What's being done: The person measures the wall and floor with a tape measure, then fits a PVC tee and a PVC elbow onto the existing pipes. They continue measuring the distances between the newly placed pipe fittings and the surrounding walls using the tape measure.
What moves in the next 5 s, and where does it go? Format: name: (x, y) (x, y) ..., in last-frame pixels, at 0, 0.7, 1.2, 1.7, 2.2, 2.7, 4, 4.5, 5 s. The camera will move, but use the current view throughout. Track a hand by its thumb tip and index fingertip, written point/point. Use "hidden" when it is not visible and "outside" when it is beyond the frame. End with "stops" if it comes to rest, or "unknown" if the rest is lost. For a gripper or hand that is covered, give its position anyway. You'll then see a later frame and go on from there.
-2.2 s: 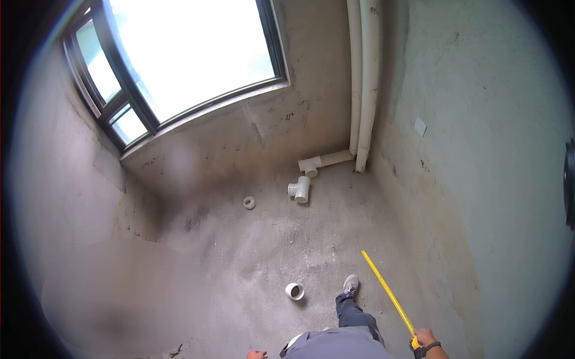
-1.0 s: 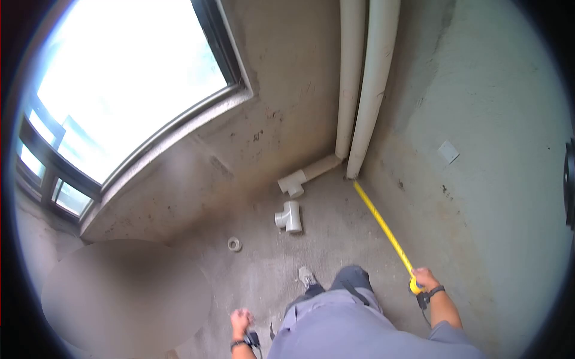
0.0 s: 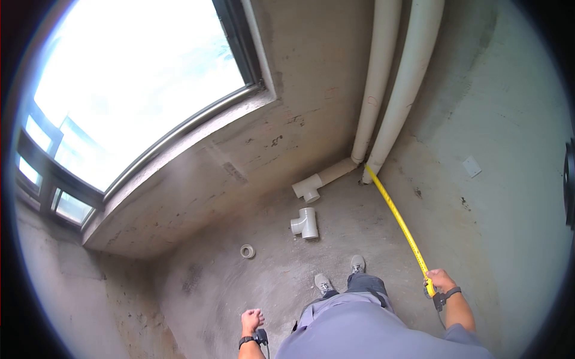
yellow tape measure: (430, 287) (296, 271) (279, 305) (264, 313) (258, 264) (245, 230) (254, 209) (263, 208) (262, 214)
left hand: (258, 310)/(259, 311) (300, 248)/(301, 238) (277, 283)/(285, 287) (265, 291)/(269, 300) (270, 243)/(268, 254) (257, 214)/(253, 224) (262, 204)/(259, 210) (270, 201)/(269, 206) (268, 208)/(267, 214)
right hand: (427, 272)/(424, 279) (295, 246)/(293, 248) (275, 270)/(280, 273) (421, 257)/(426, 257) (419, 258)/(418, 263) (398, 204)/(397, 208) (309, 198)/(319, 188) stops

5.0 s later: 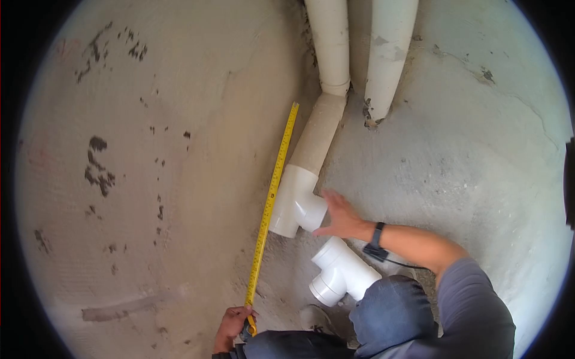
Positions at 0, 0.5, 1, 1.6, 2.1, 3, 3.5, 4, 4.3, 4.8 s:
yellow tape measure: (248, 328) (252, 324) (253, 330) (251, 326) (248, 328) (254, 327) (257, 325) stops
white PVC tee fitting with collared socket: (342, 272) (339, 267) (379, 240) (373, 265) (374, 249) (356, 231) stops
right hand: (318, 231)/(326, 190) (372, 280)/(357, 263) (400, 240)/(399, 237) (398, 277)/(394, 272) (398, 256)/(393, 254) (383, 235)/(376, 233) stops

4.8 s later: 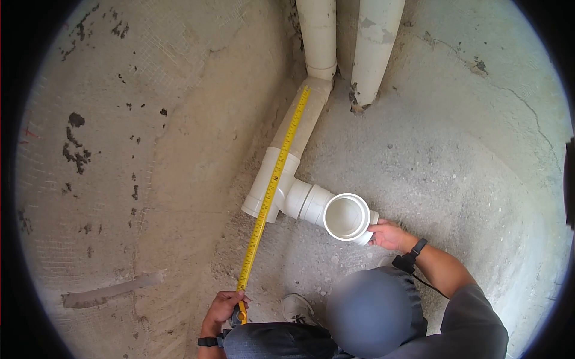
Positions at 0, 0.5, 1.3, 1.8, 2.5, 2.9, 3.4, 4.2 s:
yellow tape measure: (239, 314) (238, 314) (232, 298) (272, 253) (372, 222) (443, 247) (443, 252) (438, 254)
left hand: (241, 292)/(248, 302) (242, 290)/(248, 301) (239, 271)/(241, 281) (268, 212)/(272, 223) (335, 191)/(343, 203) (247, 173)/(256, 175) (247, 178)/(257, 182) (328, 215)/(322, 228)
right hand: (368, 226)/(361, 223) (370, 226)/(363, 224) (380, 225)/(371, 230) (394, 206)/(399, 213) (365, 214)/(350, 211) (425, 241)/(428, 243) (424, 243)/(424, 249) (422, 244)/(422, 249)

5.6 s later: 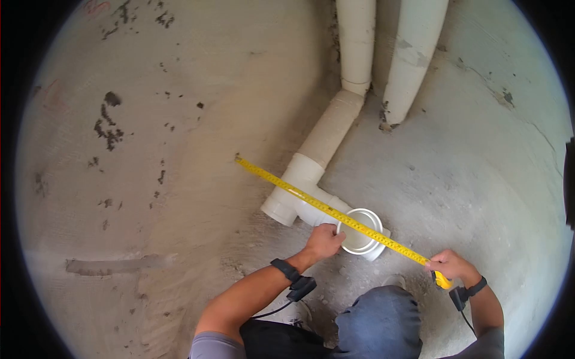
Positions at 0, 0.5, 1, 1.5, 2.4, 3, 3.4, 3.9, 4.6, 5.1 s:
yellow tape measure: (441, 278) (442, 280) (441, 280) (438, 280) (453, 289) (485, 291) (488, 291) (489, 298) (452, 296) (426, 296)
left hand: (343, 234)/(338, 241) (343, 234)/(339, 243) (345, 234)/(338, 243) (345, 233)/(338, 243) (344, 234)/(337, 244) (343, 235)/(337, 243) (345, 235)/(337, 245) (346, 234)/(337, 245) (326, 217)/(326, 247) (320, 222)/(319, 251)
right hand: (429, 266)/(430, 273) (429, 268)/(430, 275) (428, 267)/(430, 273) (426, 268)/(426, 274) (441, 276)/(441, 282) (478, 273)/(477, 279) (481, 272)/(482, 278) (480, 280)/(483, 283) (450, 274)/(443, 272) (417, 280)/(429, 271)

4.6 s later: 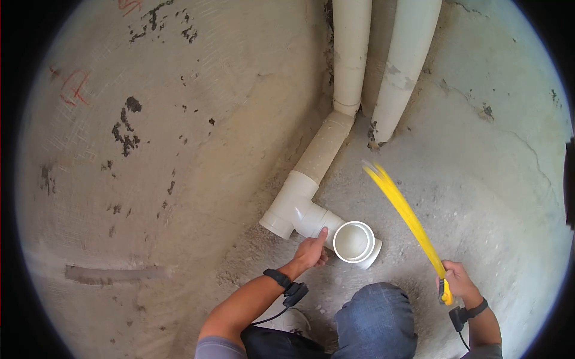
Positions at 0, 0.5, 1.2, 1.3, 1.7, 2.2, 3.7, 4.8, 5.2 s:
yellow tape measure: (446, 291) (420, 298) (426, 281) (426, 281) (426, 281) (426, 281) (425, 281) (332, 217) (231, 196)
left hand: (324, 228)/(324, 256) (318, 233)/(317, 261) (298, 230)/(296, 252) (295, 230)/(292, 252) (297, 231)/(295, 256) (302, 236)/(296, 262) (308, 248)/(297, 264) (309, 236)/(306, 249) (215, 174)/(245, 178)
right hand: (441, 271)/(434, 271) (410, 284)/(421, 275) (382, 261)/(379, 267) (381, 252)/(374, 262) (383, 251)/(376, 260) (390, 255)/(384, 268) (420, 283)/(424, 281) (327, 200)/(325, 210) (232, 163)/(233, 192)

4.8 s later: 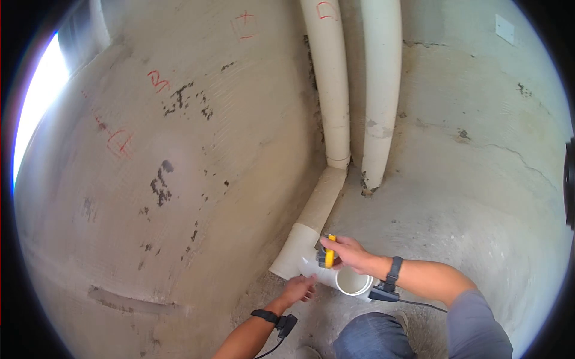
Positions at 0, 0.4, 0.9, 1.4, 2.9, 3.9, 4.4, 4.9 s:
yellow tape measure: (328, 253) (246, 240) (232, 289) (209, 321) (207, 332) (266, 343) (294, 308) (295, 306)
left hand: (313, 274)/(312, 287) (233, 223)/(256, 227) (234, 281)/(238, 273) (211, 300)/(216, 307) (209, 313)/(213, 320) (273, 326)/(275, 332) (300, 290)/(301, 296) (302, 289)/(304, 295)
right hand: (323, 240)/(323, 249) (246, 214)/(247, 238) (231, 266)/(241, 275) (253, 199)/(260, 204) (290, 176)/(290, 186) (341, 196)/(343, 202) (336, 226)/(339, 228) (337, 215)/(339, 219)

